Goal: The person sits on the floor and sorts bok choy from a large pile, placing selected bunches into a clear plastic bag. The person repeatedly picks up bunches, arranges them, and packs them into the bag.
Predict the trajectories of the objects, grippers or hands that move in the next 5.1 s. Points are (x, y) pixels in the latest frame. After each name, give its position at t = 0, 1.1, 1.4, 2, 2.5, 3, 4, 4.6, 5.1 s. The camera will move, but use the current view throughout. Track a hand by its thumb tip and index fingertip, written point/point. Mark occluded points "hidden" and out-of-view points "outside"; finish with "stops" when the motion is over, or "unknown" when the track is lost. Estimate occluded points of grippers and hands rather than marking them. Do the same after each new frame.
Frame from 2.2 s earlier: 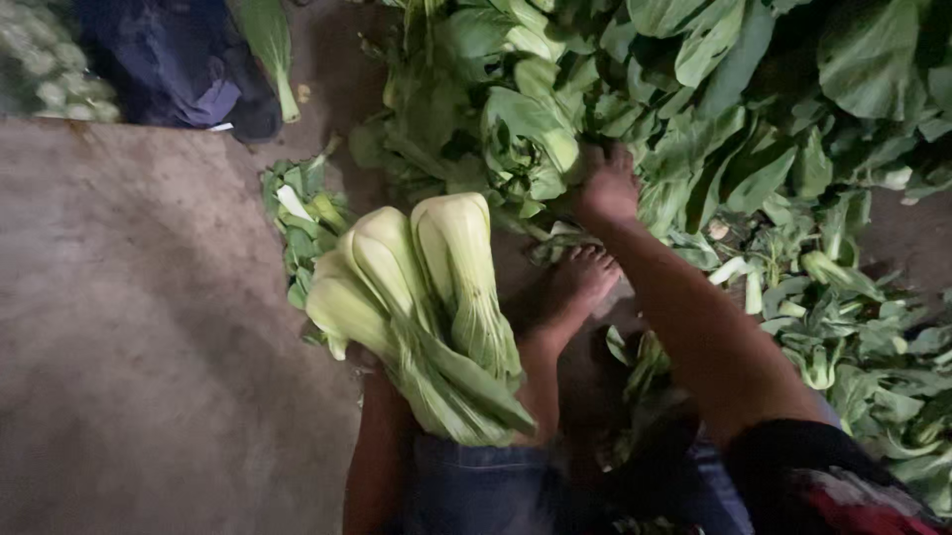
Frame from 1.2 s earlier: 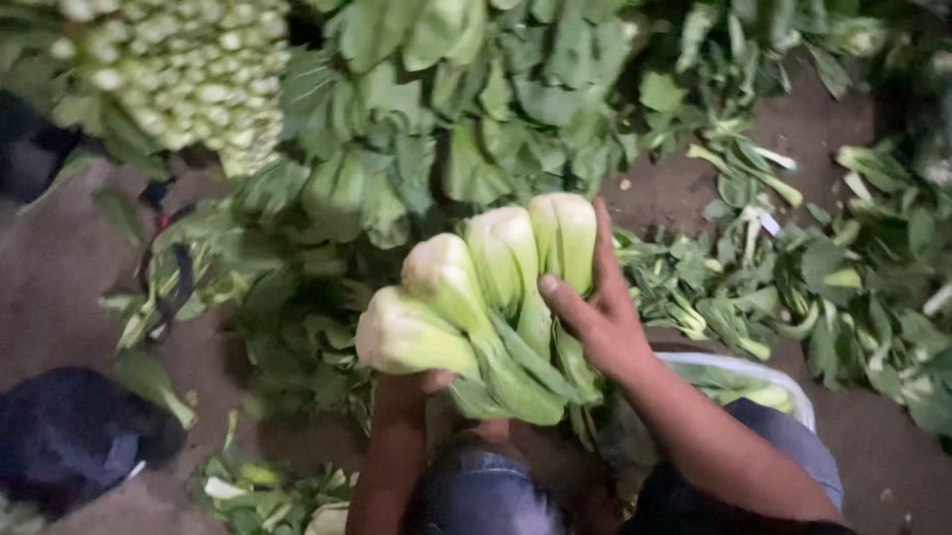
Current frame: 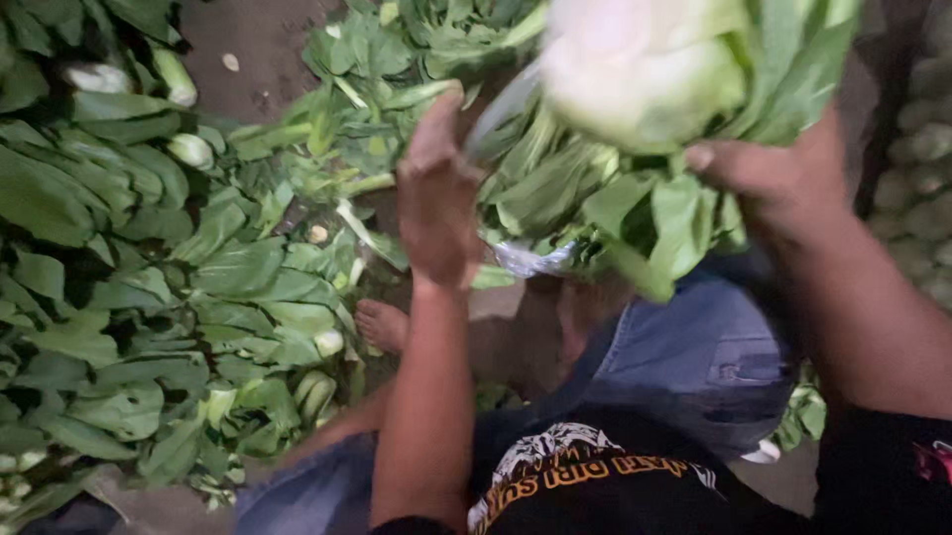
bunch of four bok choy: (684, 97) (543, 155) (523, 155) (517, 187) (507, 201) (519, 191) (509, 210) (525, 220) (529, 222)
clear plastic bag: (543, 201) (564, 142) (556, 142) (572, 142) (572, 132) (566, 127) (554, 145) stops
left hand: (448, 183)/(453, 145) (456, 216)/(453, 212) (481, 221)/(451, 217) (490, 240)/(477, 234) (491, 227)/(464, 195) (480, 192)/(459, 170) (432, 147)/(426, 138) (448, 126)/(440, 111) (455, 195)/(417, 177)
right hand: (688, 150)/(708, 44) (600, 192)/(570, 79) (579, 187)/(549, 77) (582, 216)/(533, 123) (571, 231)/(501, 138) (472, 170)/(467, 91) (456, 172)/(442, 126) (456, 181)/(451, 135) (461, 158)/(446, 114)

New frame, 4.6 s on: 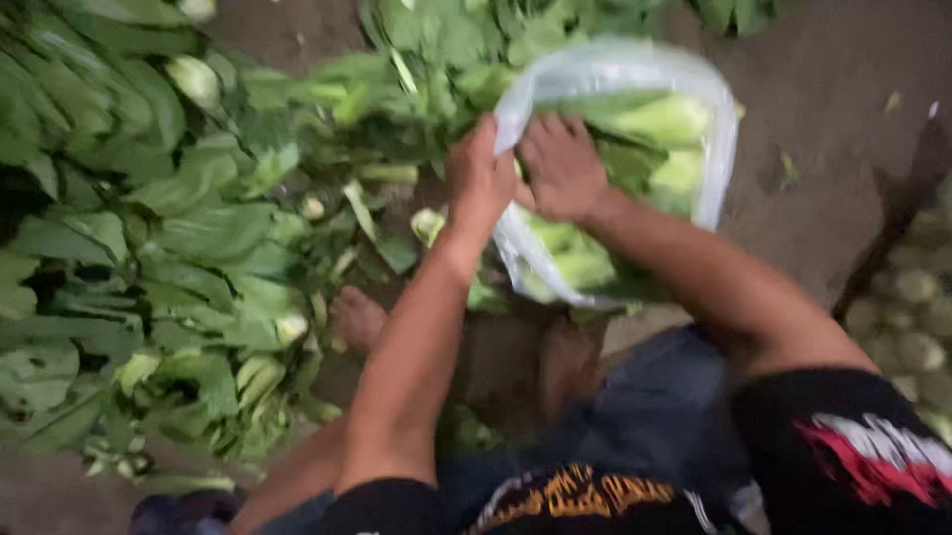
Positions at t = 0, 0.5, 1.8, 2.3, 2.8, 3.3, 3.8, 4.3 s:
bunch of four bok choy: (565, 245) (566, 248) (573, 256) (535, 197) (549, 232) (544, 209) (577, 169) (596, 161)
clear plastic bag: (617, 171) (620, 173) (629, 173) (619, 156) (634, 166) (625, 174) (624, 145) (632, 143)
left hand: (514, 122)/(511, 103) (498, 198)/(463, 167) (553, 165)/(538, 144) (607, 175)/(595, 131) (528, 278)/(506, 260) (507, 280)/(496, 265) (598, 243)/(567, 225) (606, 244)/(576, 218)
right hand: (503, 183)/(512, 132) (515, 160)/(513, 108) (516, 160)/(521, 124) (545, 156)/(571, 108) (554, 208)/(548, 196) (549, 278)/(534, 228) (579, 239)/(552, 208) (596, 243)/(565, 204)

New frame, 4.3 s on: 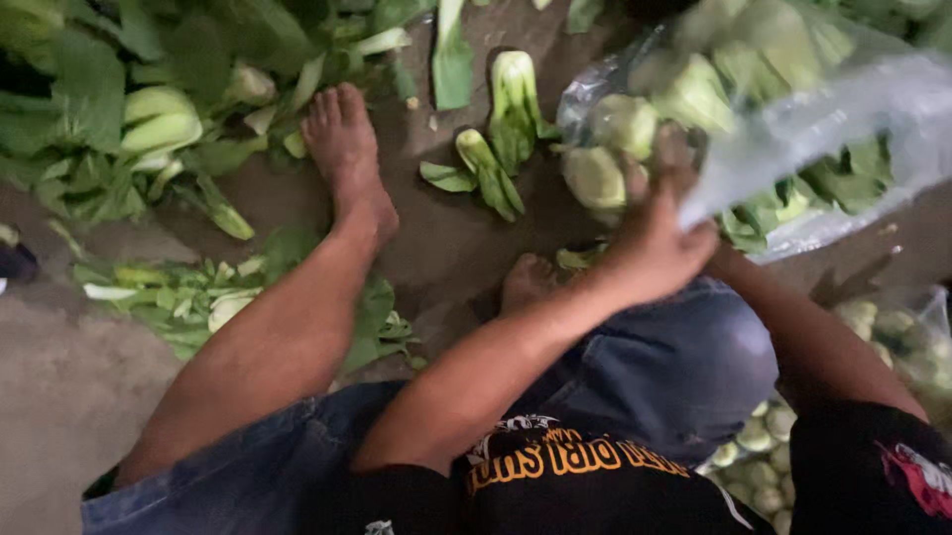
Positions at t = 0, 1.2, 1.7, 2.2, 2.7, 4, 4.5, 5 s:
bunch of four bok choy: (699, 126) (690, 196) (678, 163) (693, 131) (704, 156) stops
clear plastic bag: (759, 134) (751, 160) (754, 134) (732, 136) (756, 160) (738, 189) (721, 178) (684, 178)
left hand: (701, 218)/(683, 174) (751, 60)/(763, 13) (656, 166)/(627, 105) (608, 201)/(606, 180) (692, 131)/(677, 14) (525, 153)/(538, 135) (625, 192)/(611, 158) outside
right hand: (631, 203)/(632, 148) (681, 54)/outside (673, 81)/(699, 40) (600, 224)/(590, 180) (631, 203)/(634, 169) (762, 204)/(783, 208) (769, 232)/(799, 222) (791, 190)/(846, 165)

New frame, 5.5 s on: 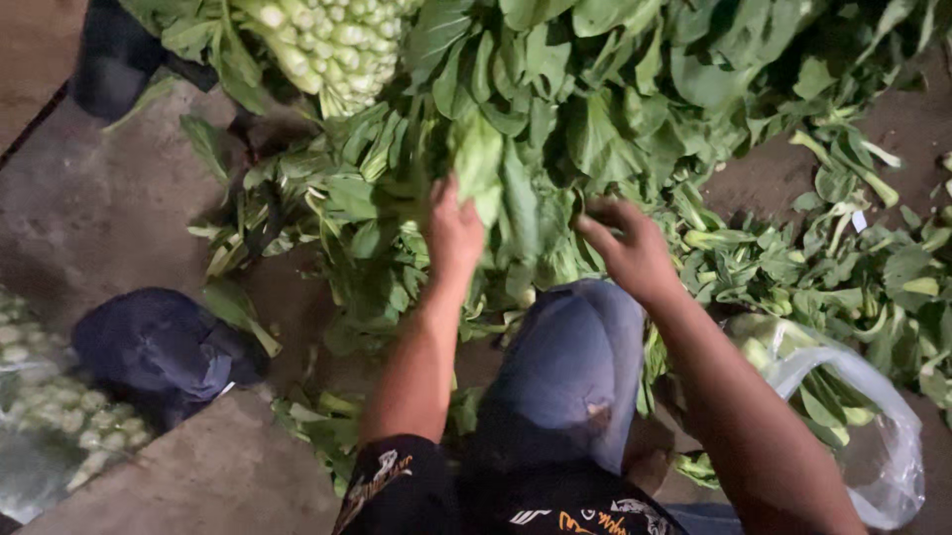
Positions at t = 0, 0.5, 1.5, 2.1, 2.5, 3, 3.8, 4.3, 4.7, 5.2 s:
bunch of three bok choy: (479, 166) (548, 234) (395, 249) (468, 258) (440, 290) (402, 397) hidden hidden (528, 289) (713, 314)
left hand: (472, 195)/(451, 162) (523, 303)/(501, 264) (378, 263)/(379, 176) (443, 294)/(443, 220) (403, 360)/(394, 269) (391, 419)/(378, 340) unknown
right hand: (578, 220)/(589, 199) (534, 221)/(553, 192) (677, 14)/outside (516, 259)/(529, 186) (504, 301)/(506, 233) (421, 364)/(407, 317) (501, 334)/(493, 308) (587, 277)/(592, 209) (693, 292)/(732, 192) (843, 333)/(896, 289)

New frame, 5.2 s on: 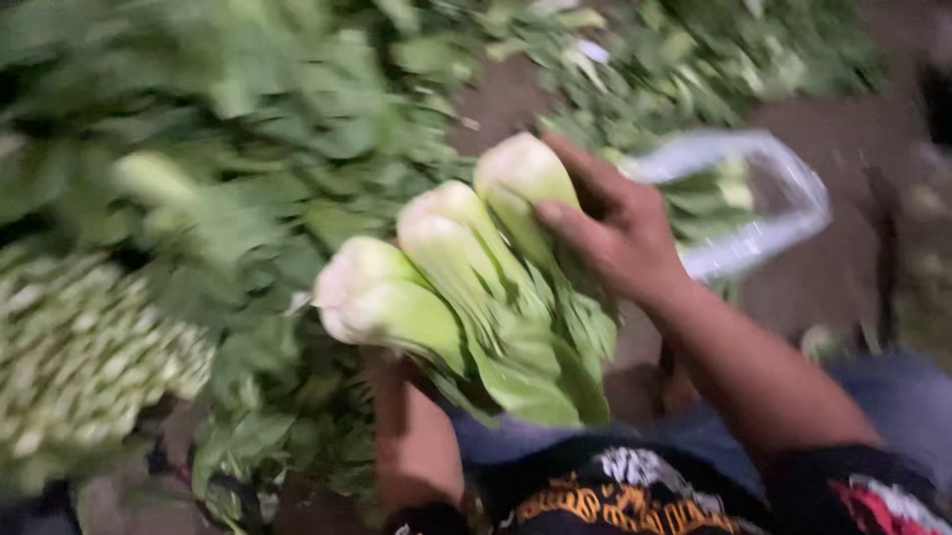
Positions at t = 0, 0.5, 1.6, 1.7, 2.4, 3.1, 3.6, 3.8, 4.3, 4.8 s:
clear plastic bag: (721, 201) (721, 201) (721, 201) (721, 201) (678, 246) (659, 242) (658, 237) (657, 237) (659, 250) (673, 214)
bunch of three bok choy: (476, 282) hidden (813, 132) (784, 159) (680, 249) (670, 232) (664, 237) (666, 241) (668, 250) (677, 224)

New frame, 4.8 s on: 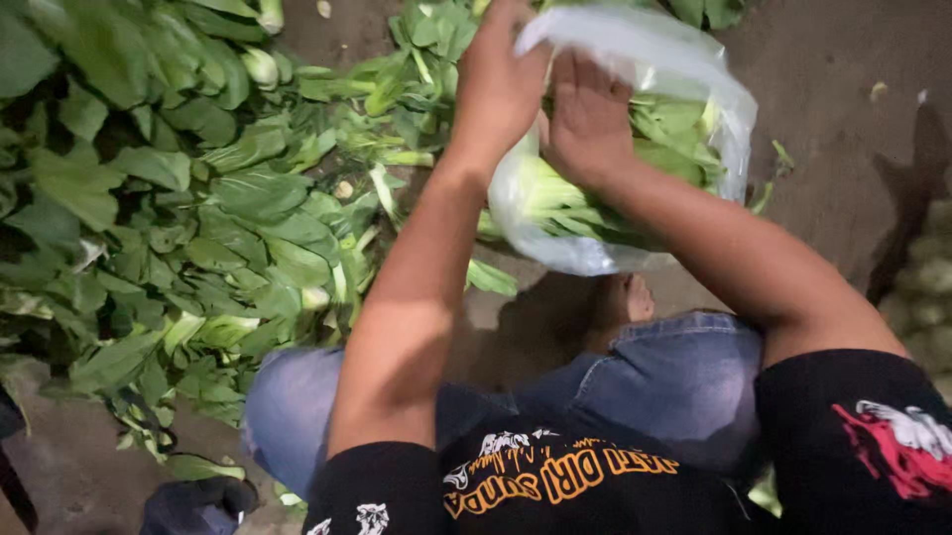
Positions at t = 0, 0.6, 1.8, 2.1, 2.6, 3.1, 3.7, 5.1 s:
clear plastic bag: (625, 141) (589, 156) (604, 156) (621, 154) (610, 159) (624, 168) (637, 186) (497, 235)
bunch of three bok choy: (588, 171) (581, 166) (571, 195) (565, 200) (594, 195) stops
left hand: (541, 59)/(525, 15) (480, 181)/(476, 166) (504, 99)/(485, 77) (496, 110)/(500, 82) (497, 223)/(458, 196) (453, 244)/(458, 228) (565, 35)/(562, 28) (276, 211)/(276, 202)
right hand: (545, 120)/(559, 54) (538, 230)/(512, 158) (523, 176)/(533, 93) (519, 124)/(530, 90) (635, 137)/(640, 86) (708, 89)/(723, 59) (661, 325)/(666, 354) outside

